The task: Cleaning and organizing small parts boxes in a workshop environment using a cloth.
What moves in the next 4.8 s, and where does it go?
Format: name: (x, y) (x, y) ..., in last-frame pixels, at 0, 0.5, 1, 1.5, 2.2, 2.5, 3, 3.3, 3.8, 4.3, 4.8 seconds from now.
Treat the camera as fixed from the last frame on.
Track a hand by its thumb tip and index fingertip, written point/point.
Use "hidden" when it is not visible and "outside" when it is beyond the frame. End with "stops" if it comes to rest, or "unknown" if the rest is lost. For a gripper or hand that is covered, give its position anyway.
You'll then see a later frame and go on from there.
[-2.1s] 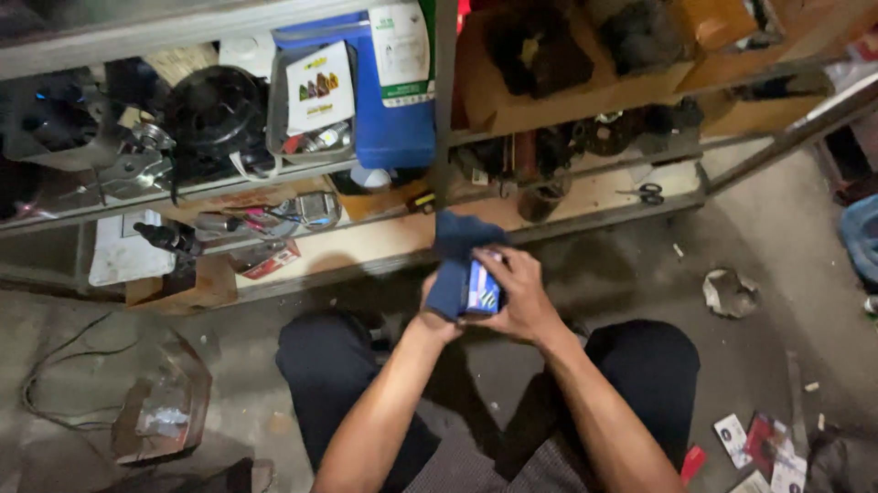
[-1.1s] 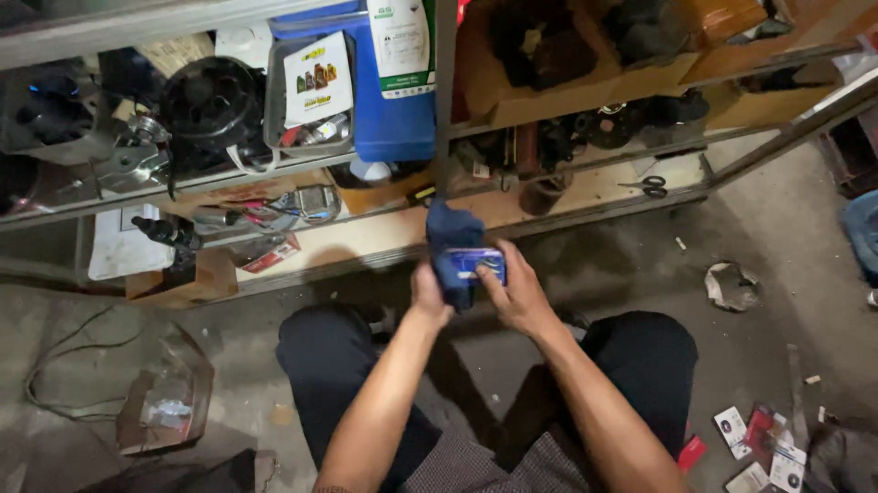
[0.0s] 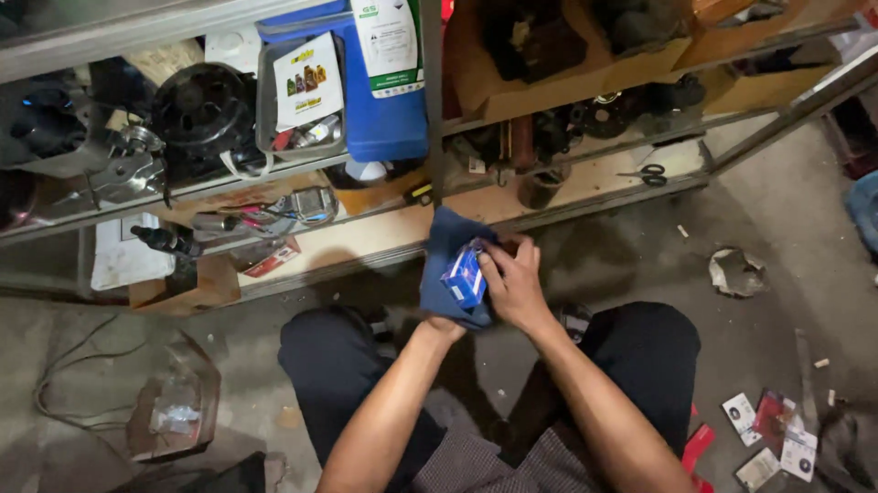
dark blue cloth: (446, 263) (435, 253) (462, 262) (433, 266) (454, 262) (454, 264) (433, 256) (450, 238) (456, 247) (447, 250) (430, 267)
blue and white parts box: (465, 275) (467, 275) (494, 264) (501, 278) (493, 274) (493, 270) (504, 248) (477, 261) (483, 256) (474, 267) (464, 270)
left hand: (445, 243)/(471, 228) (417, 251)/(433, 241) (444, 248)/(453, 229) (411, 224)/(427, 215) (445, 245)/(480, 243) (446, 247)/(476, 245) (413, 254)/(439, 220) (437, 246)/(464, 236) (442, 244)/(471, 238) (450, 249)/(474, 239) (427, 238)/(458, 231)
right hand: (482, 257)/(485, 237) (457, 281)/(467, 250) (488, 265)/(492, 248) (537, 255)/(513, 245) (497, 263)/(500, 251) (498, 262)/(500, 249) (541, 234)/(522, 227) (482, 264)/(495, 244) (498, 245)/(511, 237) (453, 300)/(480, 237) (458, 316)/(470, 241)

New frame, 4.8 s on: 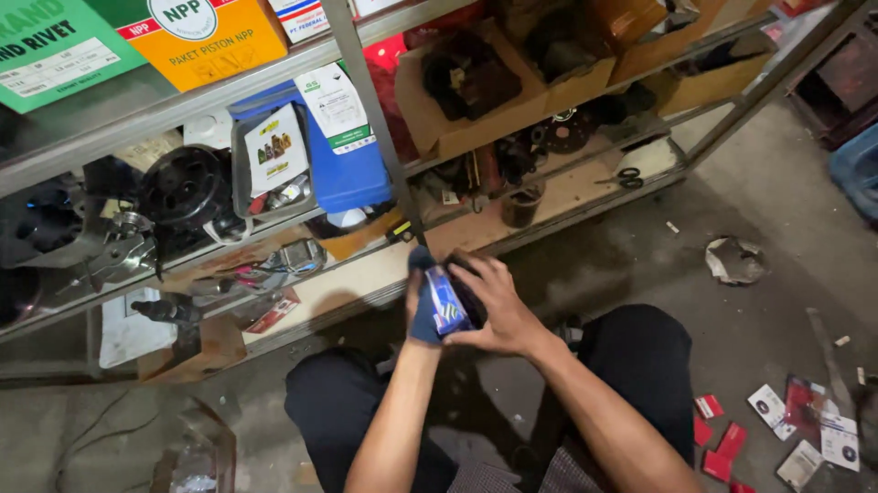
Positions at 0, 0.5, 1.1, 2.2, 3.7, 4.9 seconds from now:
dark blue cloth: (423, 299) (439, 299) (406, 296) (425, 299) (453, 316) (459, 311)
blue and white parts box: (449, 299) (451, 275) (465, 278) (453, 301) (477, 303) (465, 274)
left hand: (415, 271)/(446, 260) (415, 272)/(433, 255) (388, 253)/(415, 253) (431, 261)/(444, 248) (447, 280)/(463, 276) (436, 280)/(465, 268)
right hand: (449, 344)/(451, 270) (456, 303)/(462, 271) (473, 283)/(471, 260) (438, 327)/(454, 270) (474, 325)/(463, 263) (465, 294)/(478, 248)

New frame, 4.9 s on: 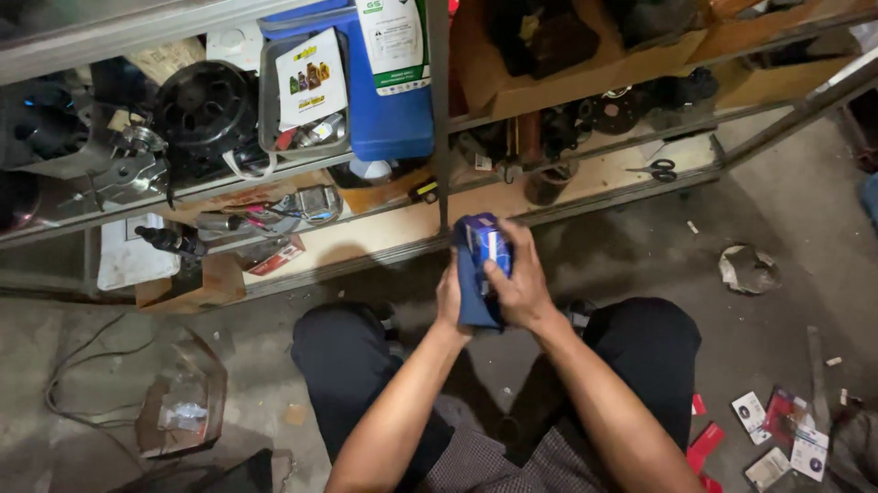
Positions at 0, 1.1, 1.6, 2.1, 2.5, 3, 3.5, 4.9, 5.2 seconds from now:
dark blue cloth: (471, 283) (496, 281) (489, 281) (460, 275) (473, 284) (466, 284) (466, 316) (463, 283) (490, 303)
blue and white parts box: (487, 246) (512, 246) (516, 247) (488, 249) (498, 262) (488, 282) (486, 272) (487, 282) (501, 292)
left hand: (451, 248)/(482, 240) (479, 264)/(482, 236) (478, 259)/(489, 244) (451, 242)/(469, 225) (461, 248)/(477, 234) (459, 247)/(479, 245) (460, 248)/(494, 251) (449, 254)/(474, 248) (476, 261)/(501, 265)
right hand: (486, 268)/(504, 221) (503, 246)/(517, 227) (508, 250)/(534, 227) (479, 290)/(504, 213) (484, 296)/(501, 220) (483, 311)/(488, 233) (486, 306)/(500, 231) (493, 314)/(490, 247) (504, 302)/(497, 250)

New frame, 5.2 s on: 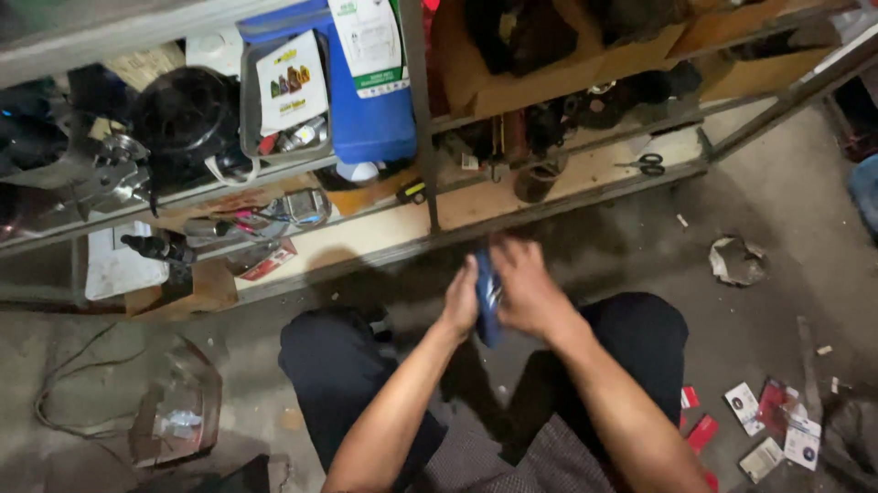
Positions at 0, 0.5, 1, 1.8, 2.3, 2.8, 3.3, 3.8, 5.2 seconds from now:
dark blue cloth: (484, 299) (474, 287) (461, 275) (447, 243) (435, 255) (440, 282) (450, 281) (453, 285) (473, 282)
blue and white parts box: (494, 288) (492, 253) (480, 255) (450, 275) (441, 270) (456, 256) (467, 255) (468, 257) (498, 258)
left hand: (469, 256)/(494, 260) (450, 247)/(474, 237) (424, 249)/(443, 226) (404, 239)/(451, 218) (403, 247)/(436, 239) (402, 239)/(439, 224) (417, 239)/(453, 226) (408, 243)/(445, 226) (453, 256)/(498, 246)
right hand: (497, 297)/(489, 245) (478, 275)/(512, 219) (467, 263)/(496, 227) (459, 283)/(472, 243) (453, 283)/(447, 254) (473, 258)/(487, 226) (483, 253)/(486, 229) (492, 247)/(480, 229) (487, 285)/(507, 223)

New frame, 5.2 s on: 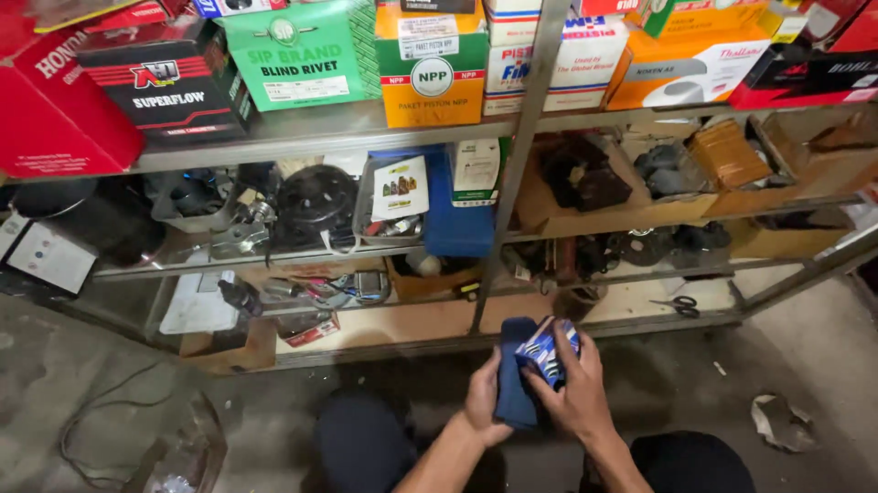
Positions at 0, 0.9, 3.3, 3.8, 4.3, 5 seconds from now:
dark blue cloth: (513, 373) (522, 338) hidden (488, 267) (629, 335) (769, 467)
blue and white parts box: (547, 351) (560, 373) (16, 37) outside hidden hidden
left hand: (498, 344)/(540, 344) (511, 329)/(542, 326) unknown
right hand: (526, 378)/(552, 324) (535, 396)/(551, 335) (7, 51)/outside (514, 246)/(537, 212) (652, 338)/(644, 320) (750, 480)/(767, 470)

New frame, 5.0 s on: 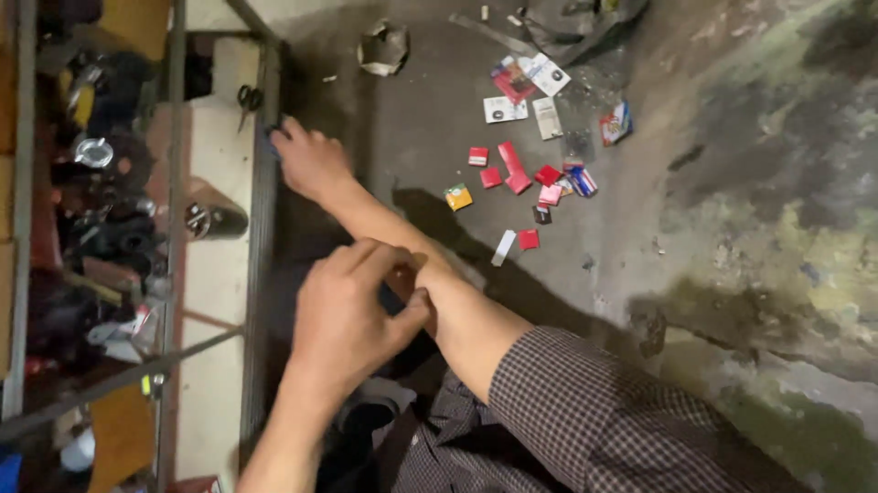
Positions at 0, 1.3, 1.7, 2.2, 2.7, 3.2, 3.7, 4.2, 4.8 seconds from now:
dark blue cloth: (272, 140) (453, 216) (469, 178) (520, 179) (516, 177) (198, 221) outside outside outside
small blue box with red and white stripe: (580, 179) (580, 179) (580, 179) (580, 179) (452, 60) hidden outside outside outside
left hand: (418, 297)/(407, 263) (452, 241)/(441, 235) (344, 241)/(341, 236) unknown
right hand: (289, 162)/(276, 140) (402, 190)/(406, 188) (464, 149)/(477, 146) (520, 155)/(534, 132) (516, 143)/(532, 133) (166, 160)/(178, 115) outside outside outside

